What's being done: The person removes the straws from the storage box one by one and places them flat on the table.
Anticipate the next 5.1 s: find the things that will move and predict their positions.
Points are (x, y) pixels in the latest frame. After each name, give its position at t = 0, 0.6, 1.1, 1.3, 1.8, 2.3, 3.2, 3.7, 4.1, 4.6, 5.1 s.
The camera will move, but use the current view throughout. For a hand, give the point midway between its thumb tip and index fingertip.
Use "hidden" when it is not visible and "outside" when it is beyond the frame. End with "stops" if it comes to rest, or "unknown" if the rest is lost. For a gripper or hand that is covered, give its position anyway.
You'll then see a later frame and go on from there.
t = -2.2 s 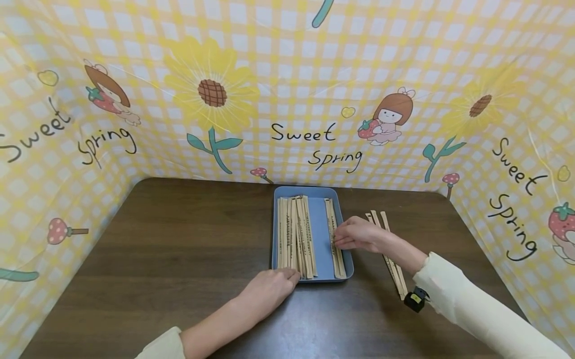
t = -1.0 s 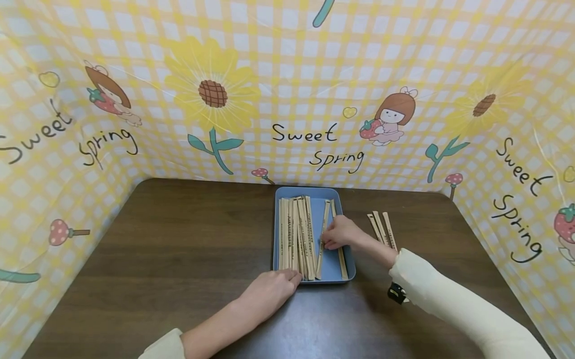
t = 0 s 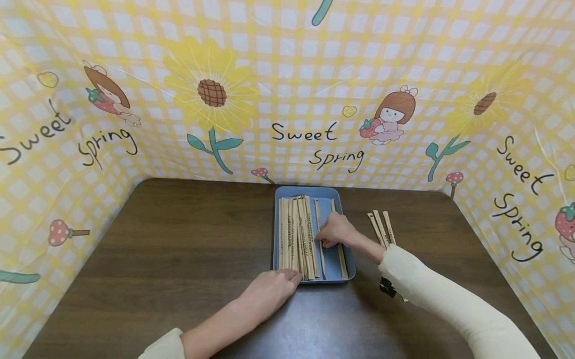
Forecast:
paper-wrapped straw: (320, 238) (325, 236) (345, 230) (355, 230) (371, 238) (382, 250) (383, 253) (384, 253) (384, 253) (380, 250) (380, 250)
right hand: (309, 239) (315, 234) (333, 226) (342, 227) (358, 234) (369, 244) (372, 252) (371, 253) (372, 253) (356, 240) (336, 234)

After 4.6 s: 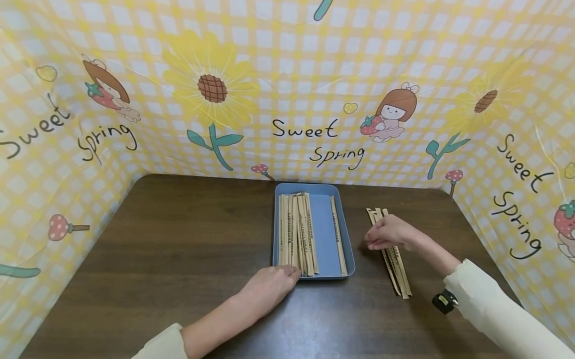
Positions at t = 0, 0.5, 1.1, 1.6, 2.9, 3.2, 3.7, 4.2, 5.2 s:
paper-wrapped straw: (339, 235) (339, 235) (338, 235) (337, 235) (321, 234) (320, 234) (319, 233) (323, 229) (355, 227)
right hand: (355, 237) (336, 231) (327, 228) (322, 226) (314, 234) (312, 235) (309, 233) (314, 226) (345, 225)

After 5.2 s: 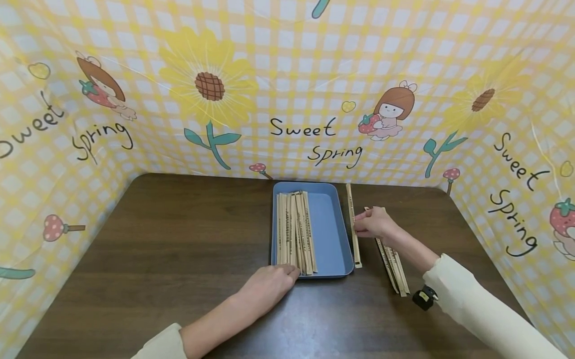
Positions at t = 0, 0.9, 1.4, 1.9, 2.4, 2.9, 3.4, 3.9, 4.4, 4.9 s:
paper-wrapped straw: (353, 225) (386, 237) (393, 239) (400, 242) (398, 245) stops
right hand: (344, 224) (376, 236) (383, 239) (390, 243) (385, 246) (387, 246) (388, 245) (375, 232) (349, 224) (326, 219)

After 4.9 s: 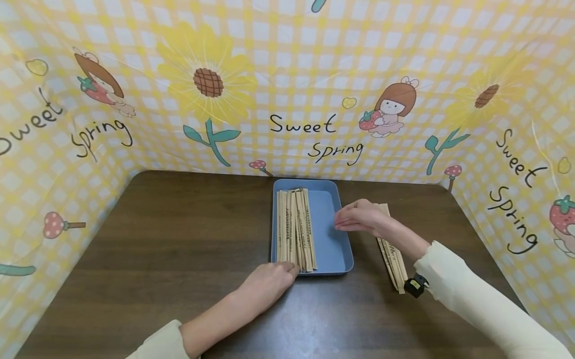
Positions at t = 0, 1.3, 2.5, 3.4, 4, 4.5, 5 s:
paper-wrapped straw: (311, 229) (310, 229) (307, 229) (307, 229) (313, 225) (330, 218) (357, 224)
right hand: (326, 216) (297, 227) (298, 227) (298, 227) (304, 222) (320, 217) (347, 221)

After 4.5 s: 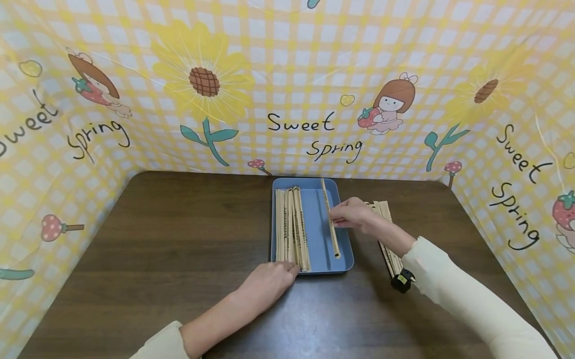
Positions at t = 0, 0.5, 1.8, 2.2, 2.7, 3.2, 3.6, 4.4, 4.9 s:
paper-wrapped straw: (330, 217) (357, 222) (385, 240) (382, 240) (380, 240) stops
right hand: (320, 216) (347, 220) (372, 235) (370, 236) (368, 238) (367, 238) (367, 235) (337, 221) (315, 224)

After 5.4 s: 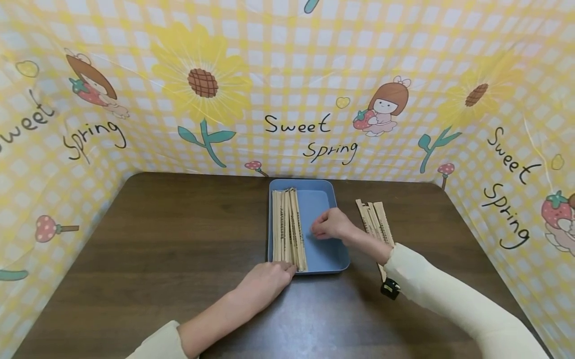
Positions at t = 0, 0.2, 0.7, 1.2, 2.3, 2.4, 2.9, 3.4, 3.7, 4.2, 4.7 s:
paper-wrapped straw: (299, 230) (299, 230) (299, 230) (299, 230) (299, 229) (299, 230) (300, 229) (305, 229) (312, 226) (337, 222) (364, 221)
right hand: (302, 228) (299, 228) (291, 234) (290, 236) (292, 236) (293, 236) (294, 236) (297, 232) (305, 230) (327, 226) (358, 227)

